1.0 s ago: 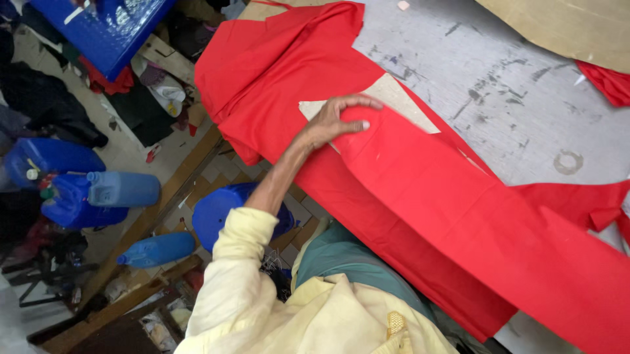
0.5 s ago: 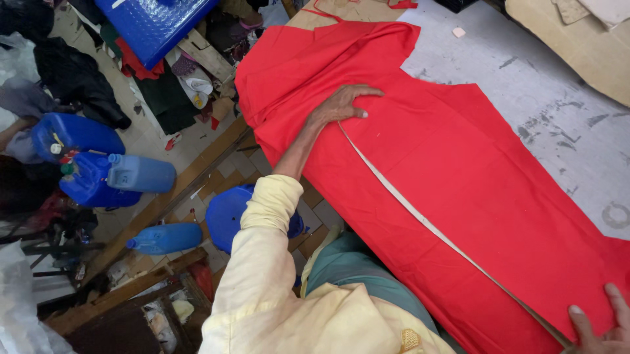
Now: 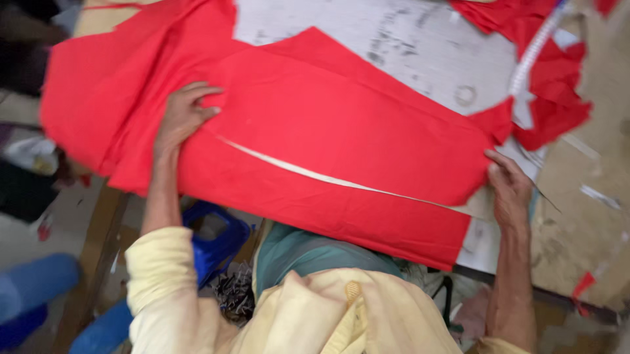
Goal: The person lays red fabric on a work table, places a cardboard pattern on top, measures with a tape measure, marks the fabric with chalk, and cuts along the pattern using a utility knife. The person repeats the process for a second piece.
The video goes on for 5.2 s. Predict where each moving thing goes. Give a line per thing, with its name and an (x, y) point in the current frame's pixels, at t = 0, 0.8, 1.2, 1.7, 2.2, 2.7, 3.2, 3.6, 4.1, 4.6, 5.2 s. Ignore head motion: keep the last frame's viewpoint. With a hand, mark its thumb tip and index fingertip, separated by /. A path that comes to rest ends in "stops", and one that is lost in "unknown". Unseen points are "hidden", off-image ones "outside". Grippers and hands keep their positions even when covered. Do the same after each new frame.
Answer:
cut red fabric piece: (345, 123) (329, 122) (320, 121) (306, 118) (301, 118) (302, 117) (335, 126) (360, 129) (385, 147) (544, 67) (544, 67)
blue utility knife: (533, 202) (533, 202) (533, 202) (533, 202) (533, 202) (533, 202) (531, 224) (550, 266) (566, 300) (546, 308) (466, 186)
left hand: (221, 114)/(221, 90) (218, 112)/(220, 87) (218, 114)/(221, 90) (223, 109)/(201, 79) (228, 110)/(212, 88) (229, 110)/(216, 91) (300, 115)/(290, 108) (358, 133)/(343, 108) (434, 167)/(417, 138) (545, 147)/(559, 123) (342, 124)/(333, 107)
right hand: (486, 174)/(489, 158) (471, 181)/(482, 160) (540, 187)/(551, 175) (494, 219)/(516, 208) (497, 218)/(514, 206) (499, 219)/(523, 210) (542, 235)/(553, 234) (558, 278)/(558, 277) (569, 310)/(571, 304) (555, 319)/(566, 308) (470, 181)/(473, 166)

